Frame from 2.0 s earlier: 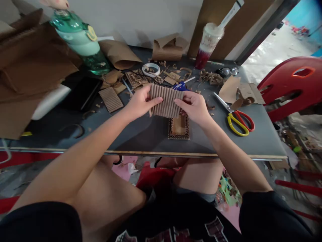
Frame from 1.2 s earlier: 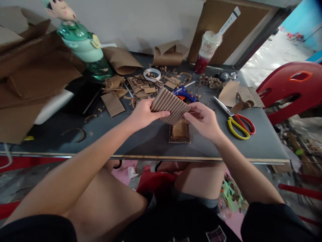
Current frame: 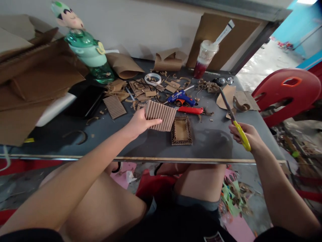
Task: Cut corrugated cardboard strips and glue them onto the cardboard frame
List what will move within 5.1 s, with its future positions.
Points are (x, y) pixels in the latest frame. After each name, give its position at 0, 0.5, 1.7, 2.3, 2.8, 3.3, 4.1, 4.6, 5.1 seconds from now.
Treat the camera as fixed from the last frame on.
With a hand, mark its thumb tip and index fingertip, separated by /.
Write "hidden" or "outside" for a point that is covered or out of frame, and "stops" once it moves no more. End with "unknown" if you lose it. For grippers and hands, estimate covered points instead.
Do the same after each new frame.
corrugated cardboard sheet: (160, 116) (164, 120) (163, 125) (163, 124) (164, 126) (162, 121) stops
scissors with red and yellow handles: (234, 121) (205, 136) (202, 138) (199, 140) stops
left hand: (163, 121)/(158, 112) (167, 125)/(163, 117) (169, 128)/(164, 122) (169, 129)/(163, 121) (168, 130)/(163, 122) (167, 125)/(162, 118) (167, 127)/(163, 118) stops
right hand: (225, 127)/(230, 131) (203, 146)/(200, 141) (197, 149)/(203, 145) (196, 155)/(202, 146) unknown

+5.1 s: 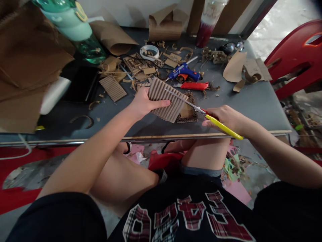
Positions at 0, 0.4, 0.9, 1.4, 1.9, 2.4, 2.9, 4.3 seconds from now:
corrugated cardboard sheet: (167, 100) (167, 101) (171, 106) (176, 111) (175, 110) (175, 111) (175, 112) (177, 94)
scissors with red and yellow handles: (206, 115) (206, 116) (204, 118) (202, 120) (200, 118) (199, 119) (198, 119) (222, 92)
left hand: (173, 105)/(168, 95) (174, 105)/(169, 97) (177, 110)/(171, 103) (180, 116)/(174, 108) (180, 115)/(172, 109) (179, 117)/(173, 111) (181, 115)/(174, 109) (180, 102)/(174, 99)
right hand: (198, 121)/(209, 122) (198, 121)/(211, 123) (193, 120)/(205, 124) (190, 131)/(203, 127) (188, 122)/(206, 127) (186, 127)/(202, 126) (186, 121)/(202, 129) (206, 94)/(203, 107)

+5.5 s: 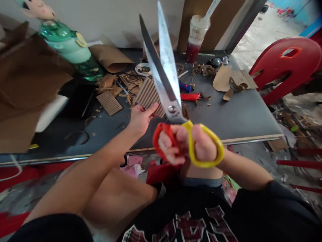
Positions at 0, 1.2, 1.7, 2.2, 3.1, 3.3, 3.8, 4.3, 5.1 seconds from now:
corrugated cardboard sheet: (150, 96) (156, 98) (157, 98) (157, 97) (159, 99) (157, 98) (163, 104) (165, 106) (166, 110)
scissors with red and yellow handles: (176, 116) (194, 121) (195, 122) (197, 123) (197, 123) (196, 124) (197, 126) (198, 127) (193, 127)
left hand: (159, 103)/(155, 105) (160, 106)/(158, 100) (161, 108)/(159, 101) (162, 108)/(160, 100) (163, 110)/(160, 105) (162, 109)/(159, 103) (169, 117)/(165, 109) (162, 110)/(159, 110) (165, 115)/(161, 113)
right hand: (207, 123)/(177, 148) (185, 133)/(192, 129) (186, 135)/(193, 128) (187, 136)/(194, 130) (186, 129)/(202, 132) (186, 129)/(203, 133) (186, 132)/(201, 135) (188, 136)/(200, 135) (183, 131)/(197, 137)

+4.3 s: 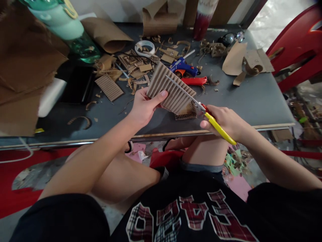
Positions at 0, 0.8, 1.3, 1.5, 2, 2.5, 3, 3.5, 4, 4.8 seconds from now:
corrugated cardboard sheet: (170, 89) (172, 94) (173, 96) (176, 100) (176, 101) (164, 88) (165, 86) (166, 88) (166, 90) (167, 91)
scissors with red and yellow handles: (205, 112) (200, 113) (200, 112) (199, 113) (198, 113) (205, 107) (205, 112) (204, 112) (202, 113) (202, 114)
left hand: (167, 92)/(163, 94) (171, 98)/(166, 97) (173, 102)/(168, 101) (178, 106)/(172, 104) (176, 104)/(171, 102) (164, 86)/(160, 90) (164, 86)/(160, 88) (165, 88)/(161, 90) (166, 88)/(161, 92) (169, 92)/(162, 93)
right hand: (195, 121)/(207, 122) (190, 117)/(203, 124) (189, 123)/(197, 113) (188, 122)/(198, 117) (188, 113)/(200, 122) (194, 115)/(200, 118) (195, 121)/(200, 119) (194, 123)/(201, 121) (191, 118)/(204, 121) (189, 120)/(206, 123)

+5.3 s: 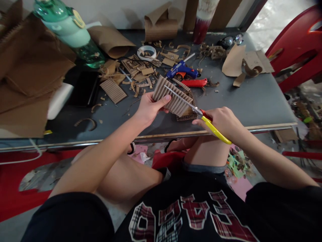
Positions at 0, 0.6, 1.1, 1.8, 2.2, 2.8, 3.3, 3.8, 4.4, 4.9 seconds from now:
corrugated cardboard sheet: (172, 97) (174, 102) (174, 105) (147, 87) (156, 89) (156, 81) stops
scissors with red and yellow handles: (202, 116) (199, 116) (196, 116) (222, 86) (231, 93) stops
narrow corrugated cardboard strip: (183, 85) (183, 85) (183, 85) (183, 85) (183, 85) (183, 84) (183, 83) (186, 83) (176, 74) (175, 74)
narrow corrugated cardboard strip: hidden hidden (180, 95) (209, 85) stops
left hand: (173, 97)/(167, 99) (177, 102)/(170, 104) (178, 104)/(172, 105) (152, 86)/(141, 76) (156, 91)/(154, 83) (158, 95)/(164, 94) (160, 91)/(164, 89) (172, 92)/(175, 89) (179, 79)/(175, 78) (182, 86)/(176, 80)
right hand: (190, 119)/(208, 125) (185, 120)/(201, 124) (181, 123)/(199, 121) (211, 89)/(223, 100) (234, 97)/(241, 100) (186, 89)/(184, 88) (188, 84)/(185, 89) (193, 84)/(193, 89) (184, 88)/(181, 80) (183, 88)/(180, 87)

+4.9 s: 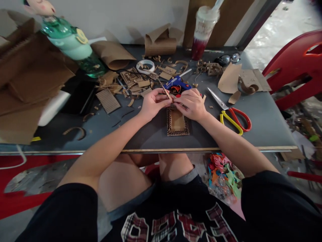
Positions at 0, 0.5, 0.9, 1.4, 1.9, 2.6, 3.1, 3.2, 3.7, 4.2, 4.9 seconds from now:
narrow corrugated cardboard strip: (166, 91) (168, 97) (169, 98) (167, 92) (169, 92) (173, 94) (172, 94) (173, 93) (168, 95) (173, 90) (176, 95)
left hand: (173, 102)/(169, 95) (175, 104)/(171, 99) (175, 107)/(173, 101) (173, 104)/(165, 109) (174, 108)/(169, 108) (171, 110)/(169, 110) (171, 110)/(168, 109) (172, 109)/(169, 109) (171, 111)/(169, 111) (172, 107)/(171, 106) (172, 110)/(170, 110)
right hand: (175, 103)/(172, 102) (176, 104)/(173, 105) (177, 105)/(175, 107) (181, 100)/(179, 102) (175, 107)/(174, 109) (175, 108)/(173, 111) (175, 108)/(173, 111) (175, 108)/(173, 111) (176, 110)/(173, 112) (177, 106)/(175, 108) (177, 110)/(175, 111)

